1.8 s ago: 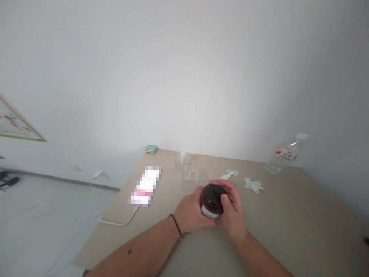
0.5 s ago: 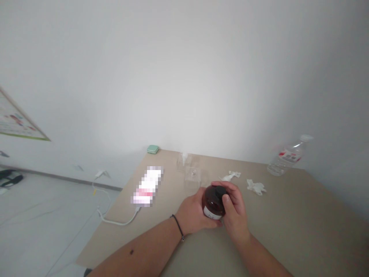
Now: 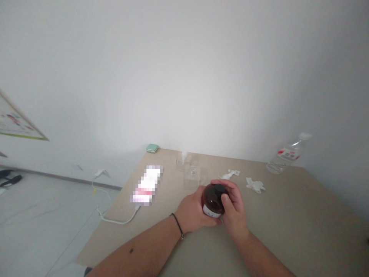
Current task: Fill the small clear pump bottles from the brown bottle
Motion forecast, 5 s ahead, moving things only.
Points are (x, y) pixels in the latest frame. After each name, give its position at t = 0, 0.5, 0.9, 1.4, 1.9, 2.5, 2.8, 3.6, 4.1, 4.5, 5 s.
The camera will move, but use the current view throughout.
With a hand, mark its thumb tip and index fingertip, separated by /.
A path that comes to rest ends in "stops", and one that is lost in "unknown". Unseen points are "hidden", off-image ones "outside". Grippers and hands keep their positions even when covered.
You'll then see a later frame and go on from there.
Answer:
brown bottle with white label: (213, 202) (215, 201) (215, 201) (216, 202) (214, 204) (222, 203) (229, 203) (229, 198) (225, 201) stops
small black bottle cap: (220, 189) (235, 182) (237, 185) (235, 190) (236, 190) (236, 190) hidden hidden hidden hidden hidden
small clear square bottle: (192, 176) (192, 176) (192, 176) (192, 176) (192, 176) (195, 184) (198, 194) stops
left hand: (220, 223)/(211, 192) (220, 224)/(213, 190) (220, 226)/(213, 191) (216, 220)/(205, 187) (191, 184)/(183, 167) (195, 194)/(190, 174) (197, 208)/(193, 183) (198, 208)/(194, 181) (198, 211)/(195, 181) stops
right hand: (223, 191)/(218, 183) (239, 184)/(234, 178) (234, 185)/(236, 184) (236, 188)/(234, 179) (222, 221)/(215, 184) (221, 214)/(219, 184) (227, 212)/(225, 184) (223, 203)/(226, 180) (220, 214)/(218, 184) (226, 215)/(218, 186) (227, 216)/(217, 185)

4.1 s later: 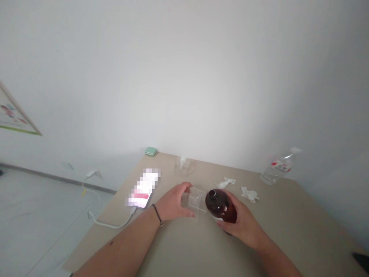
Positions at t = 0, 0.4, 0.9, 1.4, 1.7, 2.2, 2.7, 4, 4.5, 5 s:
right hand: (217, 221)/(216, 191) (222, 223)/(215, 192) (223, 223)/(214, 192) (223, 223)/(215, 193) (225, 223)/(216, 193) (224, 221)/(216, 192) stops

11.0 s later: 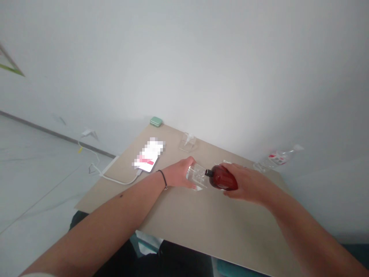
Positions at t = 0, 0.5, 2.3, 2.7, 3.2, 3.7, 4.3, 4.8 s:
brown bottle with white label: (223, 178) (223, 178) (234, 180) (233, 180) (231, 178) (234, 179) (237, 180) (234, 180)
small clear square bottle: (198, 175) (197, 176) (198, 176) (196, 173) (195, 171) (199, 171) (210, 149) (204, 147)
left hand: (197, 190)/(196, 168) (197, 190)/(196, 168) (196, 189)/(199, 164) (197, 184)/(198, 163) (196, 183)/(197, 156) (202, 183)/(213, 158) (214, 154)/(227, 136) (207, 151)/(217, 138)
right hand: (226, 191)/(218, 170) (226, 190)/(218, 171) (228, 184)/(231, 164) (229, 180)/(232, 171) (227, 179)/(229, 167) (229, 179)/(230, 167) (233, 180)/(232, 167) (229, 180)/(230, 167)

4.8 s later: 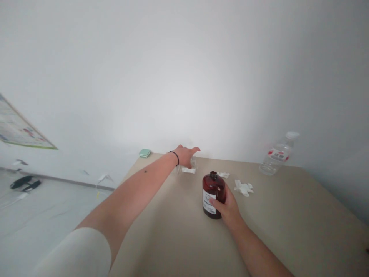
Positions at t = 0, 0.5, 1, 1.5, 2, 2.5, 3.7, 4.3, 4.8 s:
brown bottle with white label: (214, 196) (212, 197) (213, 181) (206, 162) (199, 163) stops
small clear square bottle: (189, 164) (189, 165) (189, 165) (189, 165) (189, 165) (189, 164) (188, 196) (187, 195) (186, 200)
crumpled white tissue: (244, 188) (244, 188) (244, 188) (244, 188) (244, 188) hidden (236, 186) (211, 181) (185, 188)
left hand: (191, 168)/(200, 151) (191, 176)/(190, 157) (181, 195)/(185, 190) (181, 195)/(185, 189) (181, 196)/(185, 189) (180, 197)/(185, 190) (182, 210)/(180, 174) (184, 212)/(183, 176) (184, 209)/(181, 173)
right hand: (209, 197)/(212, 181) (206, 200)/(210, 181) (207, 183)/(218, 169) (202, 163)/(209, 155) (195, 162)/(210, 143) (185, 168)/(187, 159) (220, 175)/(221, 171) (206, 182)/(207, 180) (178, 194)/(173, 194)

